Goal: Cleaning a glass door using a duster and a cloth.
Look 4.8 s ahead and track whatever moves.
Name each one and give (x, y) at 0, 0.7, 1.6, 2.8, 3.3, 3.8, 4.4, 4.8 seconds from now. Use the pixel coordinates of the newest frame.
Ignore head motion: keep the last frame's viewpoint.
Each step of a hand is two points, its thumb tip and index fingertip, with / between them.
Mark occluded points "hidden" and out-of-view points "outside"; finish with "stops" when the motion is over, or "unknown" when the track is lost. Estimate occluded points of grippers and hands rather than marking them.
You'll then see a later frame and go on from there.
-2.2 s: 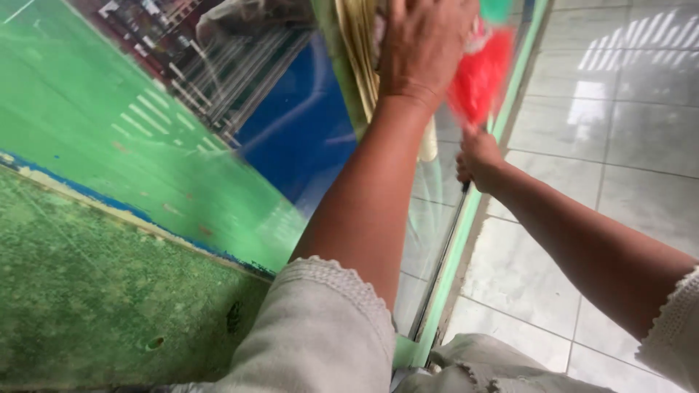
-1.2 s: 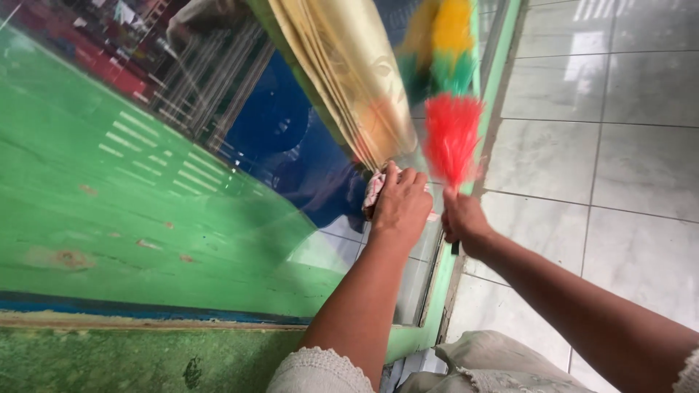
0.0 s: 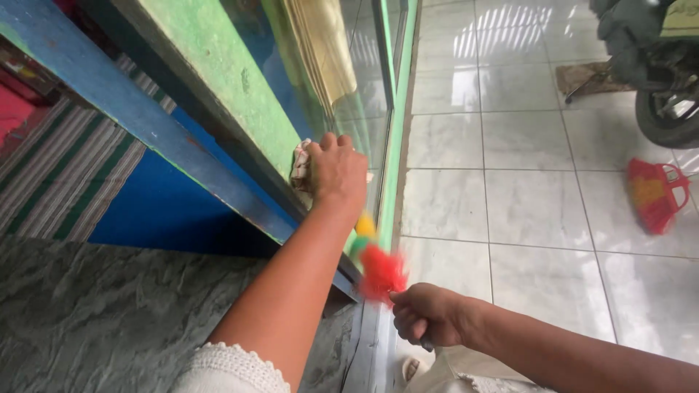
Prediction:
red, green and yellow feather duster: (378, 265) (341, 39) outside outside outside outside outside outside
red and white checked cloth: (303, 166) (291, 46) (304, 45) hidden hidden hidden (251, 13) outside
left hand: (349, 170)/(348, 161) (293, 61)/(300, 47) (313, 34)/outside unknown
right hand: (395, 285)/(405, 297) (395, 163)/(407, 203) (373, 61)/(370, 107) outside outside outside outside outside

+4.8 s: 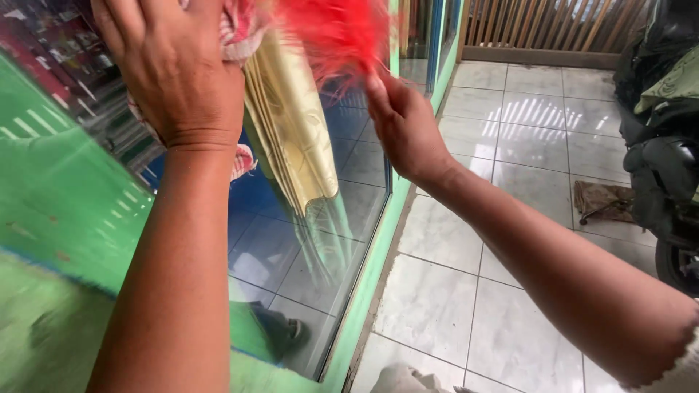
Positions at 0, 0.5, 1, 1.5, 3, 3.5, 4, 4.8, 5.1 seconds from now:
red, green and yellow feather duster: (333, 24) (359, 23) (363, 60) (375, 41) (384, 1) (387, 12) (407, 14) outside (409, 27)
red and white checked cloth: (240, 33) (310, 50) (338, 128) (352, 135) hidden hidden hidden (368, 60) (371, 56)
left hand: (213, 38)/outside (311, 57)/(301, 24) (347, 134)/(341, 117) (351, 144)/(353, 126) unknown
right hand: (372, 79)/(355, 97) (377, 58)/(381, 101) (375, 143)/(381, 173) (387, 126)/(392, 153) (400, 46)/(412, 60) (401, 57)/(412, 68) (421, 57)/(430, 64) (422, 38)/(422, 63) (415, 58)/(422, 71)

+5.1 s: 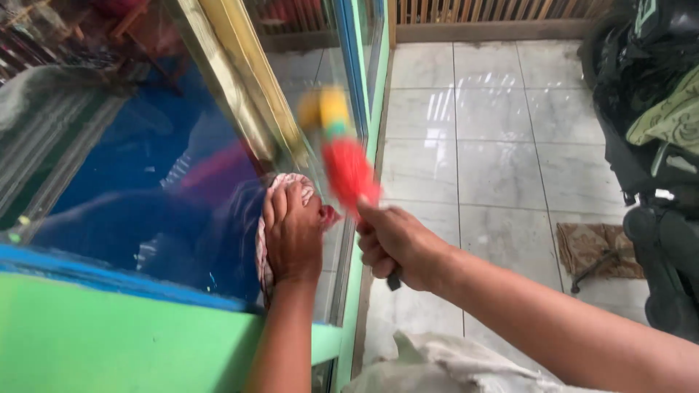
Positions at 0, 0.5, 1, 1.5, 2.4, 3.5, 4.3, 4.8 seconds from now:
red, green and yellow feather duster: (344, 156) (353, 213) (350, 170) (356, 87) (361, 54) (367, 74) (363, 204) (369, 258)
red and white checked cloth: (289, 194) (299, 199) (304, 187) (312, 126) (330, 126) (338, 134) (284, 116) (325, 99)
left hand: (315, 214)/(315, 205) (317, 212)/(317, 202) (323, 205)/(324, 192) (335, 150)/(335, 140) (352, 145)/(351, 135) (353, 149)/(353, 142) (336, 113)/(333, 105) (320, 88)/(320, 85)
right hand: (361, 207)/(376, 235) (362, 218)/(370, 233) (358, 187)/(365, 199) (345, 160)/(348, 157) (363, 131)/(357, 149) (373, 165)/(383, 181) (367, 231)/(380, 242) (384, 285)/(400, 298)

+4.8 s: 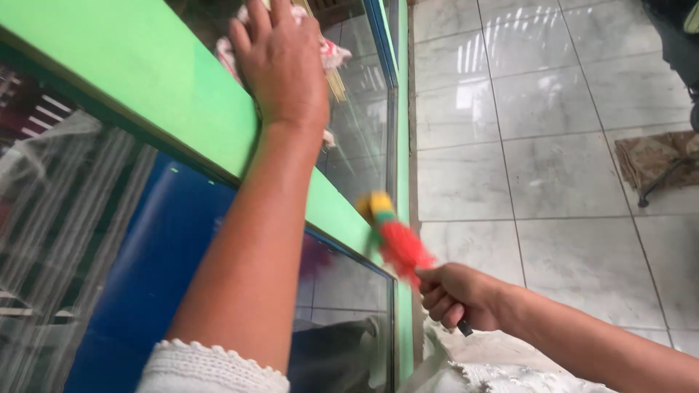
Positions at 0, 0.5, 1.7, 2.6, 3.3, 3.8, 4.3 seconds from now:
red, green and yellow feather duster: (398, 238) (399, 236) (397, 229) (429, 205) (416, 12) (369, 70) hidden
red and white checked cloth: (311, 44) (295, 66) (201, 136) (185, 102) (71, 116) (73, 154) (105, 131)
left hand: (301, 29)/(302, 25) (283, 61)/(279, 53) (207, 181)/(206, 147) (211, 144)/(194, 102) (111, 160)/(12, 93) (88, 192)/(30, 132) (76, 152)/(15, 84)
right hand: (419, 269)/(440, 284) (456, 287)/(490, 310) (580, 325)/(565, 343) (585, 257)/(585, 264) outside/(667, 7) outside/(578, 19) unknown

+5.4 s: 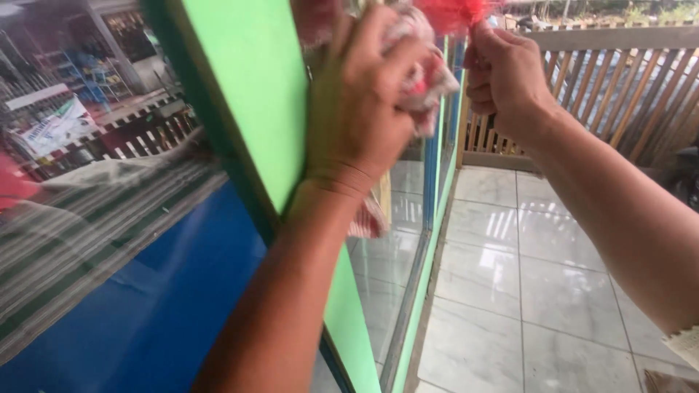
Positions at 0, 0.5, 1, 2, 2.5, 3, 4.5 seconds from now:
red, green and yellow feather duster: (453, 13) hidden hidden (466, 160) (464, 118) (479, 110) (452, 240)
red and white checked cloth: (417, 71) (468, 76) (483, 91) (451, 150) (452, 170) (459, 164) (439, 214)
left hand: (432, 95)/(426, 48) (473, 99)/(470, 56) (489, 105)/(486, 78) (446, 154)/(450, 137) (455, 179)/(448, 149) (448, 174)/(448, 140) (430, 205)/(439, 200)
right hand: (484, 15)/(480, 59) outside unknown

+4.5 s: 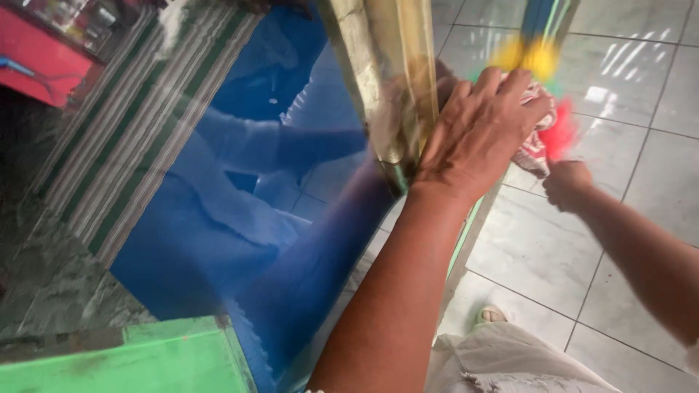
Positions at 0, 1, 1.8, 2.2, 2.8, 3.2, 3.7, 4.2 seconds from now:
red, green and yellow feather duster: (557, 120) (521, 189) (593, 120) (574, 60) (548, 87) (591, 92) (566, 114) (552, 140)
red and white checked cloth: (533, 131) (535, 118) (567, 74) (508, 97) (540, 75) (578, 80) (567, 77) (557, 65)
left hand: (519, 117)/(539, 105) (523, 119)/(540, 98) (548, 96)/(581, 64) (576, 103)/(599, 70) (582, 96)/(603, 65) (553, 79)/(579, 49) (539, 81)/(565, 46) (539, 66)/(553, 41)
right hand: (548, 172)/(545, 177) (573, 187)/(571, 198) (667, 113)/(660, 108) (643, 40)/(630, 40) (610, 77)/(596, 78) (645, 85)/(632, 86) (604, 106)/(603, 114) (598, 113)/(601, 121)

